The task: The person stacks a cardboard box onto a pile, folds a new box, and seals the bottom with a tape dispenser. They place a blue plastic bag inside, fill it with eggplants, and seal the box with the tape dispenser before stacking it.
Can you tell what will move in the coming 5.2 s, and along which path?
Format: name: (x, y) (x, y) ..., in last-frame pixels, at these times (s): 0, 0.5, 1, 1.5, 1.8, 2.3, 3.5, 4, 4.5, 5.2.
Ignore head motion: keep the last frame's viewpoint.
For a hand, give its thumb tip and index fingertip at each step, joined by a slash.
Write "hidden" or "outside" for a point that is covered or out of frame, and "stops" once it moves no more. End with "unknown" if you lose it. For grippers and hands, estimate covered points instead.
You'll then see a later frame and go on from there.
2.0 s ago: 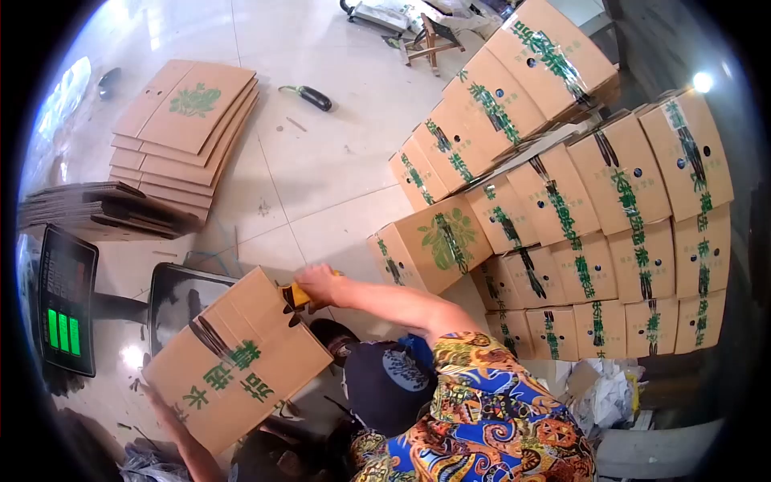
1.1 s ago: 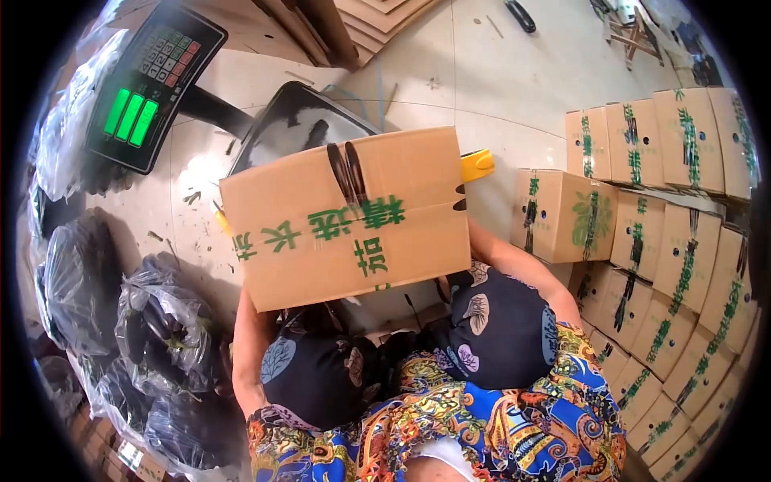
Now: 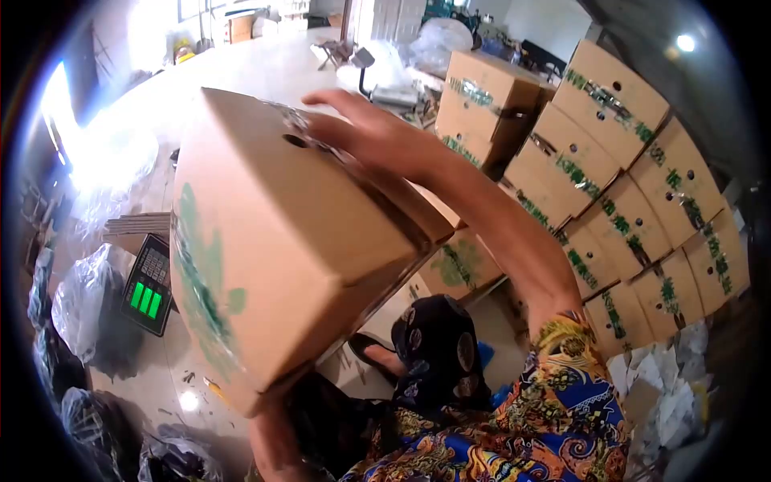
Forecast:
sealed cardboard box with green print: (295, 241) (372, 227) (434, 73) (494, 47) (488, 46) (511, 48) (518, 41) stops
sealed cardboard box with green print: (612, 102) (612, 102) (612, 102) (612, 102) (612, 102) (612, 102) (612, 102) (610, 104) (610, 105) (581, 123)
left hand: (230, 328)/(247, 312) (283, 255)/(305, 244) (343, 124)/(366, 126) (444, 32)/(465, 41) (426, 38)/(447, 42) (484, 37)/(453, 42) (571, 111)/(577, 108) (601, 137)/(596, 121) (609, 133)/(607, 130) (557, 110)/(563, 122)
right hand: (303, 129)/(311, 110) (522, 167)/(465, 164) (502, 44)/(534, 21) (507, 36)/(552, 15) (479, 44)/(527, 8) (519, 52)/(538, 34) (553, 145)/(556, 137) (599, 151)/(588, 142) (596, 146)/(588, 134) (620, 156)/(601, 141)

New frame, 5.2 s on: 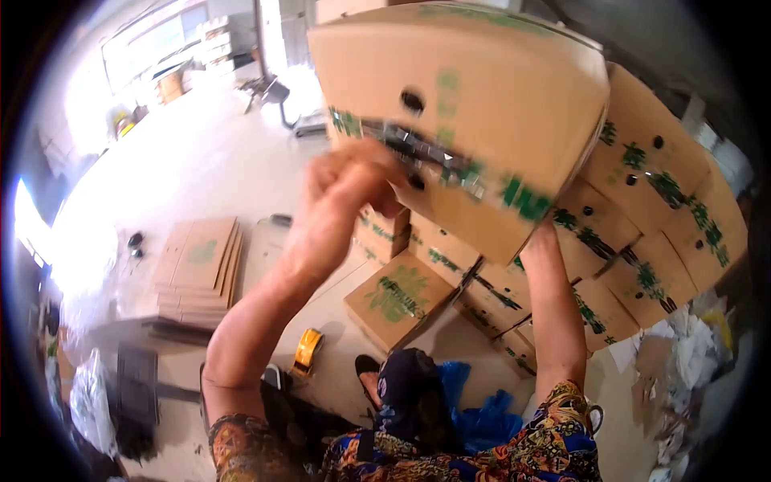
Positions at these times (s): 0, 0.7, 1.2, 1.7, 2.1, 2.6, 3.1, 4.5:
sealed cardboard box with green print: (458, 127) (328, 293) (388, 302) (396, 282) (388, 284) stops
left hand: (368, 155)/(396, 160) (268, 235)/(265, 237) (375, 261)/(366, 246) (344, 286)/(323, 277) (339, 295)/(327, 284) (312, 340)/(314, 322) (492, 236)/(508, 196) (170, 334)/(156, 314)
right hand: (542, 143)/(511, 129) (363, 236)/(343, 239) (451, 289)/(437, 284) (448, 262)/(467, 263) (438, 276)/(462, 265) (360, 356)/(346, 376) (372, 365)/(365, 382) (173, 298)/(177, 297)

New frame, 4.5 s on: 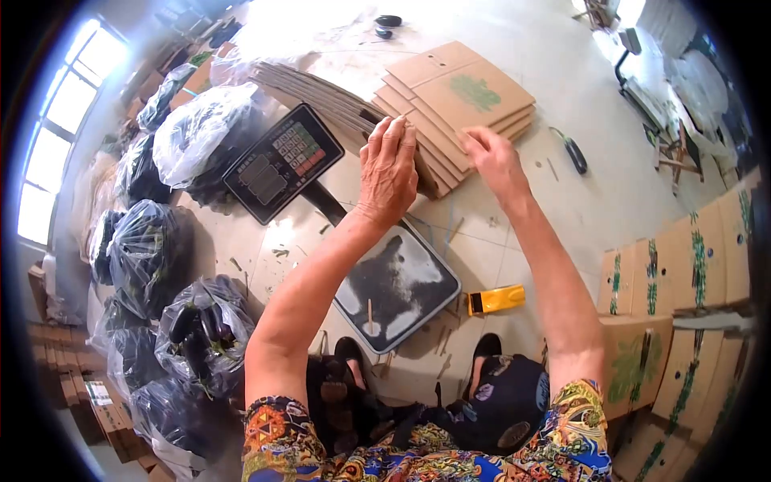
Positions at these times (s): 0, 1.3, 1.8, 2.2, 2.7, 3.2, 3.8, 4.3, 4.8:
foldable empty cardboard box: (460, 89) (570, 214) (426, 270) (429, 260) (439, 291) (425, 295) (403, 294) (408, 285) (395, 298)
left hand: (406, 165)/(414, 127) (274, 276)/(285, 265) (288, 267)/(243, 221) (257, 279)/(239, 233) (271, 380)/(253, 372) (324, 353)/(326, 349) (213, 335)/(265, 333) (295, 296)/(281, 259) (303, 270)/(311, 245)
right hand: (462, 135)/(461, 136) (591, 407)/(601, 372) (390, 418)/(403, 388) (411, 363)/(425, 350) (351, 282)/(374, 267) (348, 318)/(369, 294) (371, 353)/(345, 328) (437, 299)/(453, 257) (419, 367)/(422, 323)

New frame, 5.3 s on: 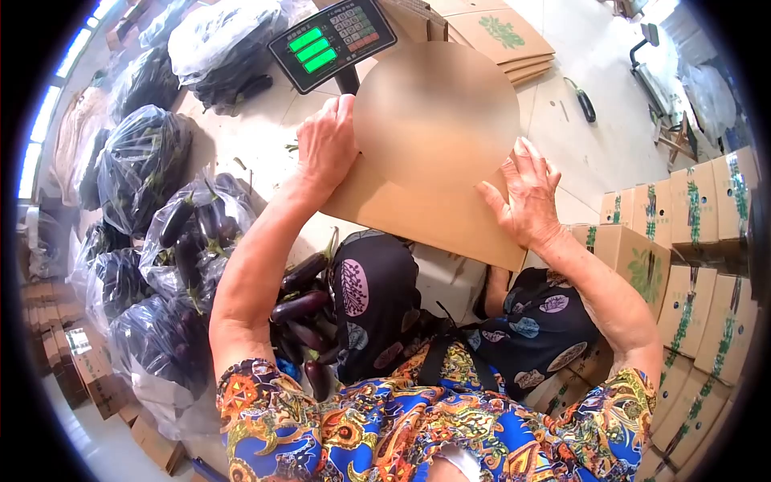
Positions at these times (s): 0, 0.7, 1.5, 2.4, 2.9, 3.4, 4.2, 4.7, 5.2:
foldable empty cardboard box: (424, 187) (422, 193) (422, 205) (429, 194) stops
yellow tape dispenser: (488, 200) (488, 200) (556, 181) (443, 131) (455, 140) (462, 137) (431, 143) (404, 143) (401, 148)
left hand: (355, 111)/(346, 112) (366, 104)/(367, 100) (369, 101)/(369, 103) (390, 106)/(408, 128) (398, 142)/(410, 159) (373, 111)/(391, 139) (369, 144)/(370, 154) (256, 146)/(263, 150) (291, 153)/(293, 166)
right hand: (483, 188)/(500, 140) (485, 166)/(495, 129) (550, 186)/(560, 182) (447, 179)/(466, 123) (451, 182)/(472, 131) (453, 184)/(474, 131) (436, 192)/(455, 128) (431, 175)/(437, 125) (433, 177)/(429, 129)

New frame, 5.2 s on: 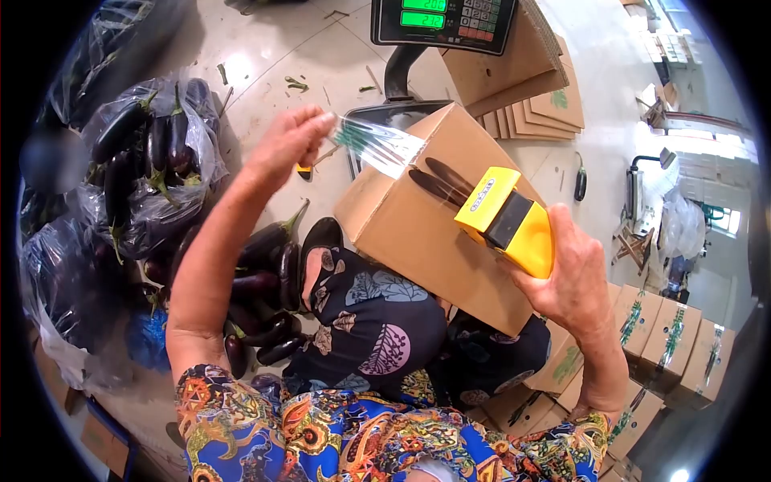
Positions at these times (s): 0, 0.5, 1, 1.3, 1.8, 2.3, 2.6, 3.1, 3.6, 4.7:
foldable empty cardboard box: (434, 219) (439, 221) (436, 216) (436, 222) (460, 242) (477, 235) (477, 238) (460, 225) (457, 213) (457, 213)
yellow tape dispenser: (508, 223) (497, 215) (496, 222) (497, 222) (481, 206) (543, 290) (527, 284) (490, 274) hidden (486, 267)
left hand: (334, 115)/(325, 133) (374, 167)/(365, 165) (398, 75)/(410, 75) (410, 138)/(416, 134) (476, 144)/(471, 102) (475, 143)/(470, 102) (482, 144)/(474, 106) (452, 140)/(461, 118) (366, 169)/(365, 138) (240, 282)/(237, 268)
right hand: (515, 265)/(544, 223) (507, 257)/(535, 222) (505, 252)/(535, 221) (503, 257)/(532, 226) (516, 254)/(544, 219) (554, 325)/(578, 305) (537, 312)/(559, 294) (505, 298)/(520, 286) (463, 290)/(476, 265) (415, 367)/(418, 369)

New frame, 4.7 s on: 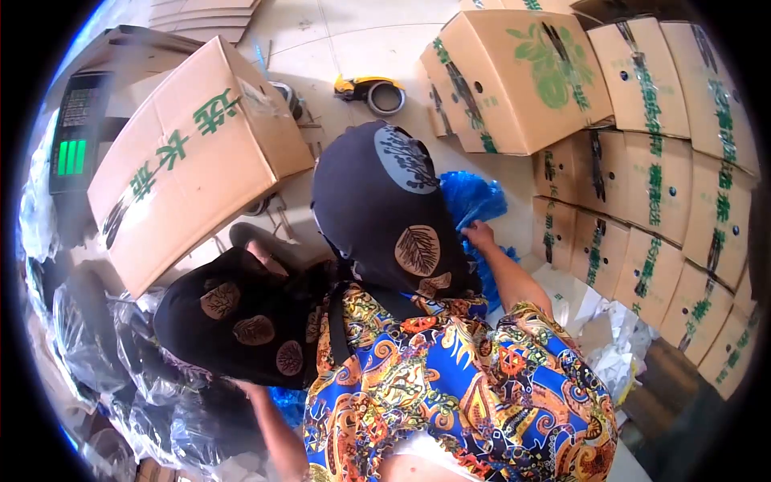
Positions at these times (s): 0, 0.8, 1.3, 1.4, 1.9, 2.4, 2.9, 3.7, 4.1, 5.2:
foldable empty cardboard box: (193, 163) (181, 199) (188, 197) (187, 200) (159, 176) (171, 157) (177, 175) (203, 200) (213, 186) (224, 181)
left hand: (221, 348)/(217, 339) (98, 243)/(96, 242) (93, 243)/(97, 244) (93, 246)/(99, 248) (87, 295)/(93, 273) (131, 220)/(136, 209) (135, 230)/(134, 217) (104, 170)/(92, 138) (160, 148)/(161, 114) (159, 175)/(161, 150)
right hand: (459, 230)/(468, 227) (261, 35)/(253, 32) (245, 82)/(252, 69) (261, 115)/(268, 96) (176, 10)/(168, 10) (239, 276)/(226, 265) (462, 201)/(477, 189) (670, 202)/(662, 190) unknown

